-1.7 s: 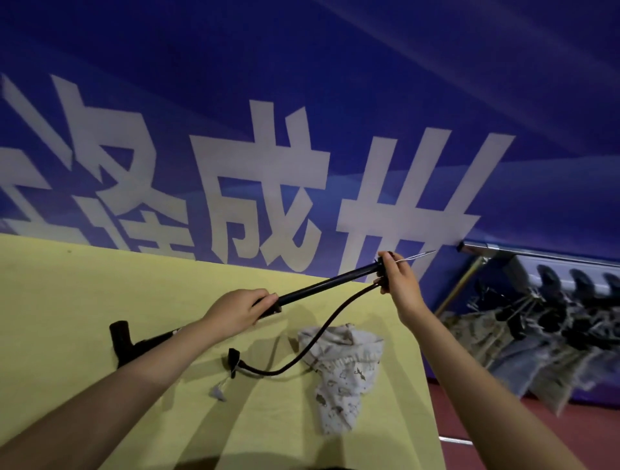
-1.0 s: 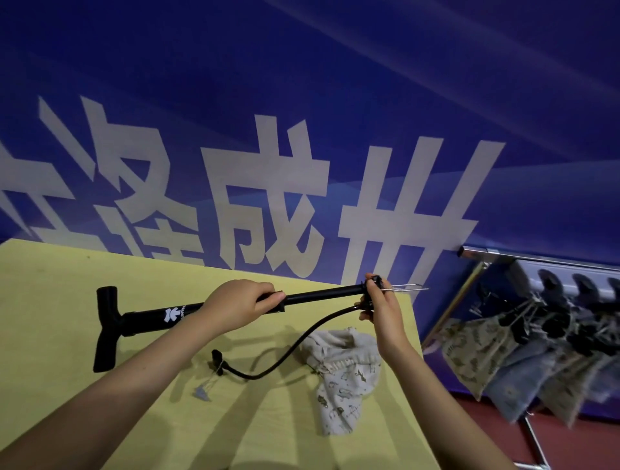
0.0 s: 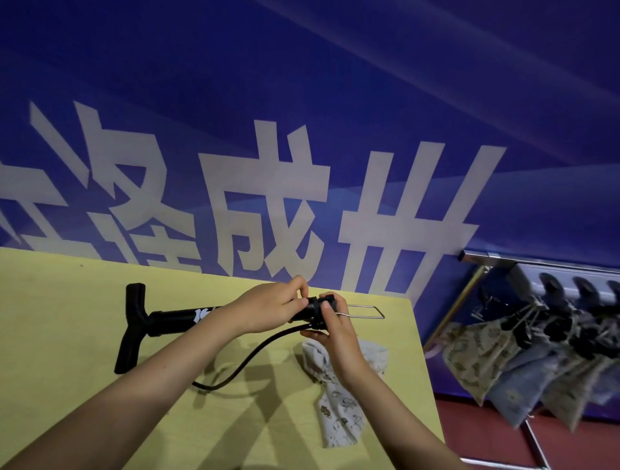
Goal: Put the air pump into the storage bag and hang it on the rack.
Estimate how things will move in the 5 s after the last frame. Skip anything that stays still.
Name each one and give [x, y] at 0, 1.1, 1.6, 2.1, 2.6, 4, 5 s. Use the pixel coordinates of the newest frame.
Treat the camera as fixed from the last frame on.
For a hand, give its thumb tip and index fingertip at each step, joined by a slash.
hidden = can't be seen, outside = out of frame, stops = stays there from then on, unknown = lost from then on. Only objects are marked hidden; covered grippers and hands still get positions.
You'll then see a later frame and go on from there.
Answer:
black hand air pump: [221, 318] [246, 270] [248, 287] [288, 299] [283, 316] [285, 326] [334, 359]
left hand: [308, 297]/[305, 298] [223, 249]/[236, 245] [216, 243]/[217, 239] [240, 247]/[255, 246] [224, 235]/[236, 231] [240, 257]/[242, 258] [285, 253]/[298, 254]
right hand: [321, 302]/[314, 300] [315, 306]/[306, 309] [330, 320]/[328, 326] [301, 307]/[296, 335] [282, 351]/[287, 347] [288, 339]/[290, 351] [314, 289]/[305, 310]

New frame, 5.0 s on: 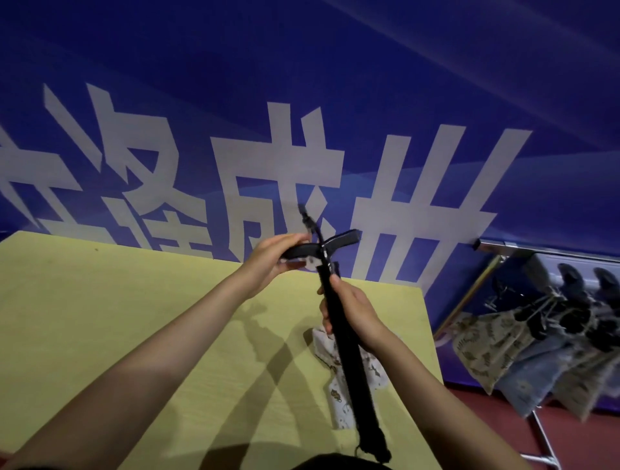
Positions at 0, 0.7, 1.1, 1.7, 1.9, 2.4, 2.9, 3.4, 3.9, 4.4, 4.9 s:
black hand air pump: [347, 344] [390, 320] [391, 324] [420, 324] [441, 326] [467, 339] [444, 322] [447, 312] [405, 316] [353, 304] [326, 297]
white patterned drawstring bag: [338, 378] [338, 378] [338, 378] [338, 378] [338, 378] [338, 378] [417, 305] [449, 254] [514, 238] [386, 177] [337, 200]
left hand: [299, 238]/[311, 240] [323, 328]/[324, 348] [328, 323]/[322, 342] [362, 325]/[366, 330] [369, 322]/[374, 325] [334, 320]/[324, 318] [333, 338]/[334, 345] [350, 308]/[347, 324] [357, 296]/[360, 306] [332, 279]/[339, 290] [321, 241]/[328, 253]
right hand: [328, 275]/[318, 296] [423, 285]/[428, 288] [426, 294]/[430, 298] [435, 299]/[431, 308] [413, 318]/[408, 321] [435, 332]/[434, 333] [411, 322]/[413, 319] [413, 309]/[417, 304] [375, 327]/[370, 327] [354, 298]/[338, 295] [334, 297]/[329, 310]

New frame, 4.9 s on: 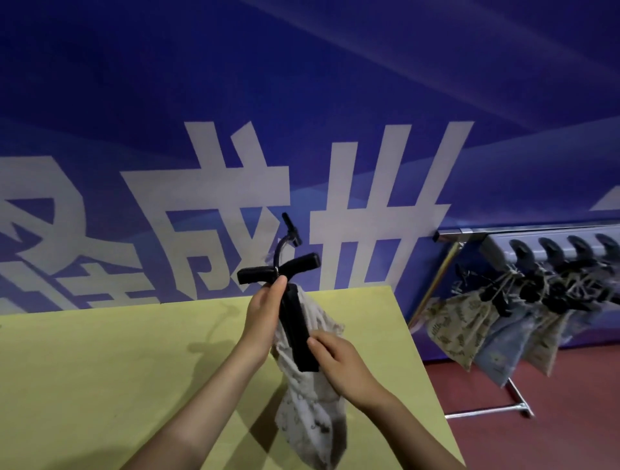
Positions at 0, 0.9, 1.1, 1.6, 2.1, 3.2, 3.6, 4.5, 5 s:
black hand air pump: [299, 339] [275, 350] [277, 348] [278, 343] [293, 345] [304, 353] [308, 370] [294, 360] [302, 354]
white patterned drawstring bag: [311, 397] [285, 390] [288, 388] [295, 387] [297, 397] [294, 410] [316, 446] [315, 433] [311, 428]
left hand: [282, 276]/[293, 286] [279, 316]/[280, 307] [284, 319]/[284, 307] [282, 304]/[286, 307] [289, 303]/[298, 305] [252, 307]/[270, 301] [256, 339]/[280, 322] [271, 325]/[276, 297] [274, 320]/[284, 297]
right hand: [309, 336]/[306, 354] [334, 325]/[351, 340] [340, 323]/[371, 337] [366, 293]/[365, 310] [304, 307]/[312, 307] [322, 341]/[320, 325] [318, 346]/[316, 330] [334, 299]/[329, 314] [314, 327]/[304, 327]

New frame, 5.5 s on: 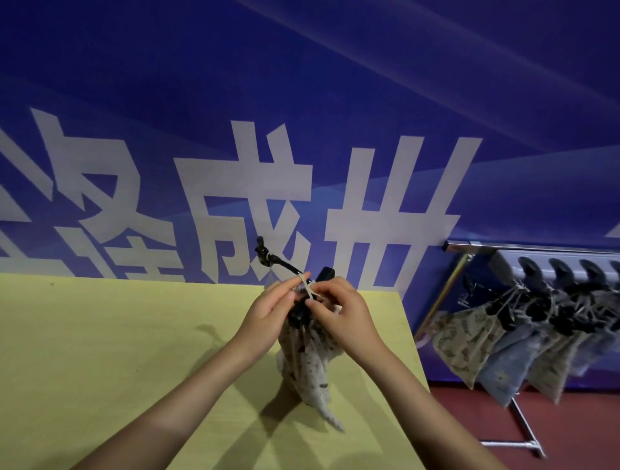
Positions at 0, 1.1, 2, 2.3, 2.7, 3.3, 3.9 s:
black hand air pump: [301, 316] [398, 322] outside outside outside outside outside
white patterned drawstring bag: [309, 363] [384, 357] outside outside outside outside outside
left hand: [293, 291]/[309, 272] [382, 246]/[400, 249] outside outside outside outside outside
right hand: [306, 299]/[304, 291] [403, 270]/[394, 273] outside outside outside outside outside

